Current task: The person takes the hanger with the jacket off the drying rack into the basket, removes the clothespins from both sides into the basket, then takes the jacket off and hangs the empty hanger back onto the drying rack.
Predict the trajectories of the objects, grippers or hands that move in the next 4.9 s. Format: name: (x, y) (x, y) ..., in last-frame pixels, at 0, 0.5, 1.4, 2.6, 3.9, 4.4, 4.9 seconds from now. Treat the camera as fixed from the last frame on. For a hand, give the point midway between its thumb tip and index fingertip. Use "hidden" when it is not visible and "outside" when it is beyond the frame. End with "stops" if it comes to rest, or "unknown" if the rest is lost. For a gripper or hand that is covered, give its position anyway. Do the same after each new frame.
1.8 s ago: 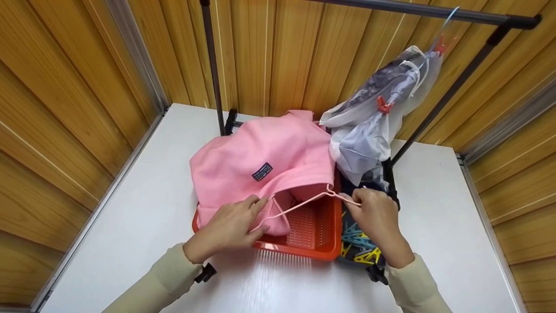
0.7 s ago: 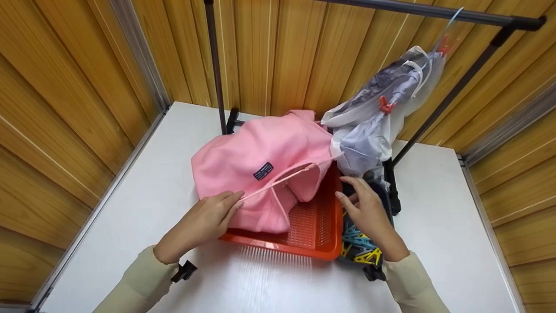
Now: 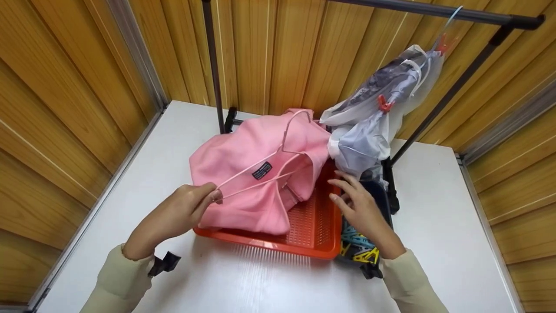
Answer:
pink wire hanger: (265, 167) (264, 167) (261, 165) (246, 99) (240, 58) stops
left hand: (225, 202) (224, 204) (207, 203) (205, 156) (209, 106) (214, 101) (218, 102)
right hand: (333, 191) (318, 180) (334, 168) (343, 183) (338, 194) stops

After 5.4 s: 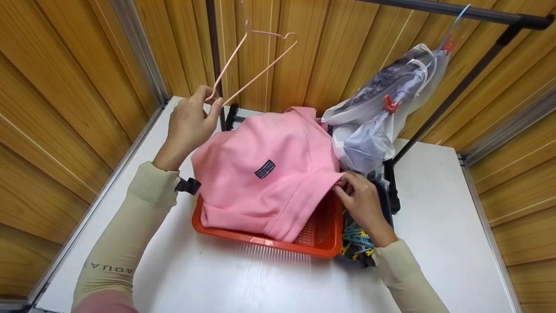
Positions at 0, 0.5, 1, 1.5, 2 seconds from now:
pink jacket: (265, 170) (266, 172) (265, 159) (264, 166) (265, 166)
left hand: (223, 102) (230, 100) (298, 180) (310, 223) (299, 215)
right hand: (340, 187) (330, 186) (331, 170) (331, 158) (332, 157)

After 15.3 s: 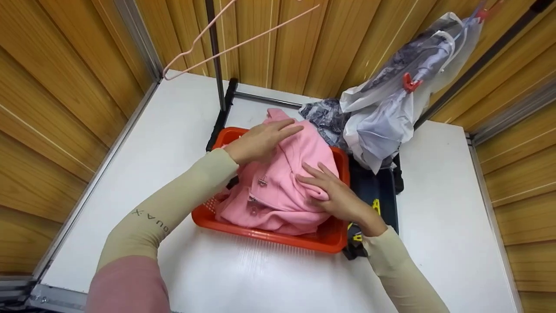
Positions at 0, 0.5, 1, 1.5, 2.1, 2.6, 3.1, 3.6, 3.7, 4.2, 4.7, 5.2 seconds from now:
pink jacket: (280, 178) (283, 179) (285, 181) (281, 184) (281, 185) (283, 185) (283, 188) (284, 191) (285, 191) (292, 200) stops
left hand: (294, 140) (292, 136) (289, 146) (282, 171) (262, 189) (265, 197) (265, 200) (260, 196) (261, 190) (309, 148) (372, 116) (398, 108)

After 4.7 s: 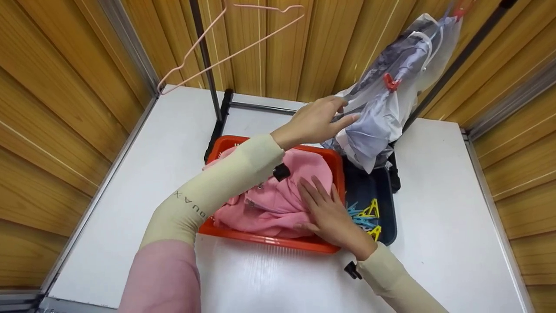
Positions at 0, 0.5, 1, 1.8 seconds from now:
left hand: (358, 117) (383, 107) (396, 103) (396, 104)

